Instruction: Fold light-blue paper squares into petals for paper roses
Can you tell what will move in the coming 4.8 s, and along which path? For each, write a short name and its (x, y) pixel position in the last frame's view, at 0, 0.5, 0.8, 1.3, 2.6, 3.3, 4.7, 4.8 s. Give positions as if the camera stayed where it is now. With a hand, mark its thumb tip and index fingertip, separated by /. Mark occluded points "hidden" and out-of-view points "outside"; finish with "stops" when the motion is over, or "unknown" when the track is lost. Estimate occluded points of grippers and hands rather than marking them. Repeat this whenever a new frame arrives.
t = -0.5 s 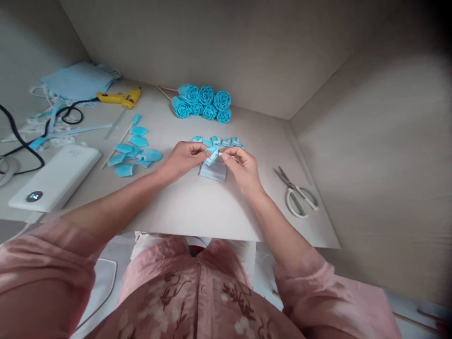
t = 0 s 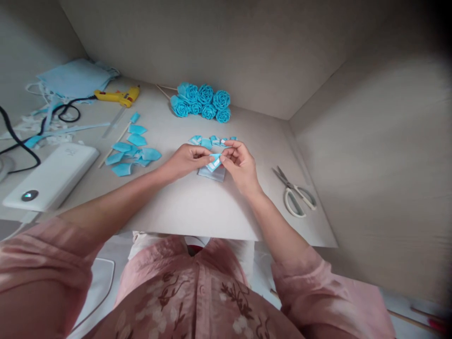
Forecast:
folded light-blue paper petal: (215, 162) (212, 161) (212, 162) (211, 162) (213, 162) (214, 161) (186, 139) (184, 140)
left hand: (217, 160)/(212, 165) (213, 155)/(210, 160) (213, 157)/(211, 163) (213, 158)/(209, 162) (213, 157)/(209, 160) (213, 155)/(208, 159) (185, 140)/(192, 135) (186, 141)/(193, 136)
right hand: (218, 155)/(224, 145) (219, 157)/(219, 160) (217, 160)/(217, 162) (222, 154)/(221, 156) (217, 158)/(218, 142) (220, 155)/(219, 143) (253, 138)/(249, 133) (252, 138)/(248, 133)

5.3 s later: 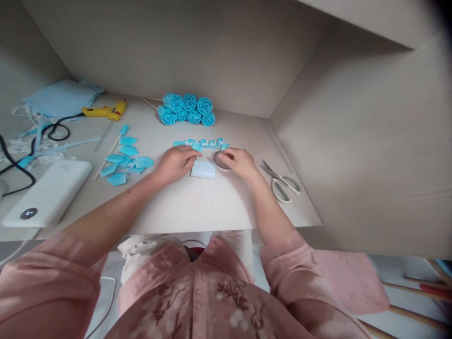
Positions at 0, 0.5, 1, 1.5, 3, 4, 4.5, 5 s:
white tape roll: (224, 159) (234, 139) (226, 141) (184, 135) (211, 202) (207, 197) (192, 181) (193, 191)
folded light-blue paper petal: (223, 147) (217, 143) (199, 160) (197, 161) (200, 151) (209, 157) stops
left hand: (192, 158)/(201, 158) (201, 169)/(207, 173) (200, 153)/(198, 140) (179, 129)/(180, 136) (224, 199)/(218, 203) (217, 192)/(217, 203) (203, 176)/(206, 177) (206, 191)/(210, 193)
right hand: (219, 157)/(221, 160) (243, 136)/(241, 141) (237, 135)/(235, 140) (205, 164)/(200, 156) (206, 149)/(206, 149) (234, 138)/(233, 125) (281, 189)/(283, 177) (221, 162)/(222, 143)

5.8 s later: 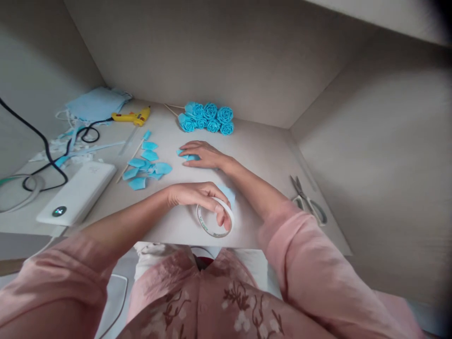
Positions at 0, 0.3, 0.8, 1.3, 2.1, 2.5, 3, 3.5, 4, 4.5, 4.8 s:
white tape roll: (215, 216) (219, 192) (224, 164) (230, 165) (230, 167) (226, 162) (224, 154) (215, 155) (216, 157) (216, 160) (220, 161)
white-handled scissors: (305, 200) (305, 200) (305, 200) (305, 200) (305, 200) (305, 200) (305, 200) (305, 200) (304, 203) (300, 201) (283, 198)
left hand: (229, 217)/(224, 230) (221, 179)/(221, 195) (215, 157)/(229, 161) (217, 162)/(229, 166) (225, 173)/(236, 169) (212, 158)/(222, 153) (214, 154)/(222, 151) (208, 151)/(219, 149) (207, 149)/(215, 155) (209, 146)/(217, 155) (212, 147)/(220, 159)
right hand: (186, 165)/(180, 157) (222, 157)/(220, 157) (235, 159)/(230, 154) (241, 156)/(239, 154) (238, 158)/(234, 154) (237, 160)/(234, 157) (223, 170)/(220, 168) (257, 154)/(249, 150) (308, 210)/(310, 199) (296, 205)/(303, 194) (292, 206)/(264, 187)

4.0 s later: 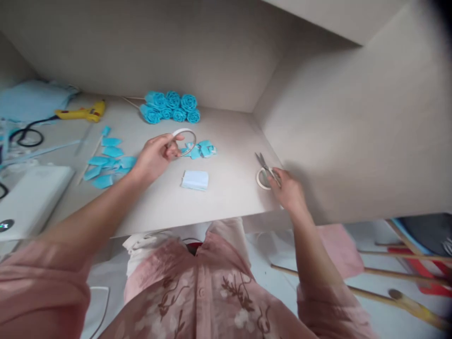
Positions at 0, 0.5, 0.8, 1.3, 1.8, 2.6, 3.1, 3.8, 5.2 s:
white tape roll: (183, 142) (184, 145) (187, 145) (189, 147) (192, 145) (193, 145) (177, 138) (190, 146) (186, 142)
white-handled scissors: (268, 173) (266, 172) (243, 165) (203, 162) (191, 151) (203, 151) (202, 146) (202, 154) (189, 186)
left hand: (173, 135)/(182, 140) (174, 132)/(184, 140) (176, 132)/(187, 143) (177, 134)/(187, 147) (181, 139)/(180, 157) (188, 145)/(189, 156) (168, 129)/(178, 138) (179, 136)/(169, 159) (185, 141)/(191, 147)
right hand: (271, 178)/(272, 169) (262, 176)/(267, 166) (249, 170)/(230, 162) (215, 155)/(192, 172) (200, 144)/(179, 163) (205, 156)/(189, 167) (214, 147)/(193, 158) (211, 149)/(187, 166) (191, 199)/(179, 192)

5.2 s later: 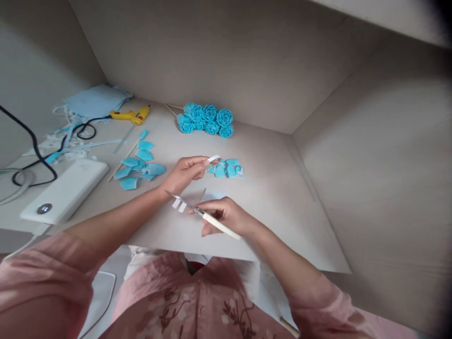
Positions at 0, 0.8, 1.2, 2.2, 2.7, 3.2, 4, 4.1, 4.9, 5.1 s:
white tape roll: (211, 161) (203, 162) (207, 159) (217, 169) (214, 164) (208, 175) (205, 164) (206, 164) (206, 160) (205, 160)
white-handled scissors: (203, 216) (228, 186) (228, 186) (226, 188) (230, 185) (220, 198) (242, 181) (244, 174) (228, 187) (225, 188)
left hand: (210, 161)/(216, 166) (199, 146)/(210, 163) (202, 153)/(206, 161) (210, 160)/(204, 173) (204, 158)/(210, 171) (208, 165)/(207, 176) (206, 151)/(211, 162) (204, 150)/(216, 161) (202, 149)/(211, 158) (201, 147)/(213, 157)
right hand: (203, 231)/(192, 214) (247, 178)/(210, 189) (243, 177)/(209, 190) (240, 179)/(209, 191) (240, 177)/(215, 189) (228, 193)/(205, 207) (250, 190)/(219, 178) (266, 174)/(228, 171) (242, 180)/(208, 195) (239, 180)/(207, 197)

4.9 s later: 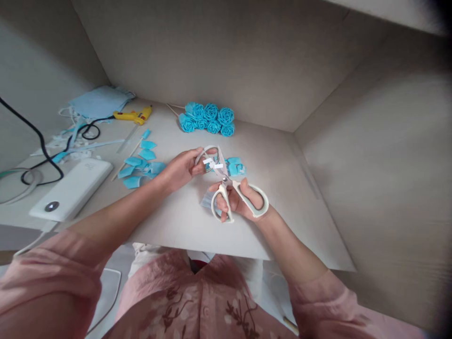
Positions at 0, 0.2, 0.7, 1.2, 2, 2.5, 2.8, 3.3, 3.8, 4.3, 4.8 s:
white tape roll: (208, 158) (208, 158) (204, 153) (204, 148) (205, 147) (204, 146) (203, 145) (205, 148) (203, 145) (187, 135) (192, 139)
white-handled scissors: (230, 185) (227, 186) (235, 176) (235, 175) (226, 179) (223, 180) (222, 180) (222, 181) (223, 180) (227, 179) (223, 182)
left hand: (204, 147)/(213, 156) (203, 145)/(215, 155) (199, 150)/(214, 148) (211, 158)/(214, 138) (209, 166)/(219, 143) (211, 166)/(218, 141) (210, 165)/(217, 141) (209, 164)/(219, 143) (209, 164)/(214, 141) (206, 151)/(197, 120) (206, 150)/(201, 125)
right hand: (245, 177)/(211, 192) (241, 177)/(209, 194) (248, 175)/(217, 179) (237, 176)/(220, 172) (222, 181)/(217, 188) (220, 182)/(215, 189) (219, 183)/(215, 190) (217, 184)/(214, 190) (220, 183)/(211, 187) (227, 178)/(212, 177) (222, 185)/(208, 182)

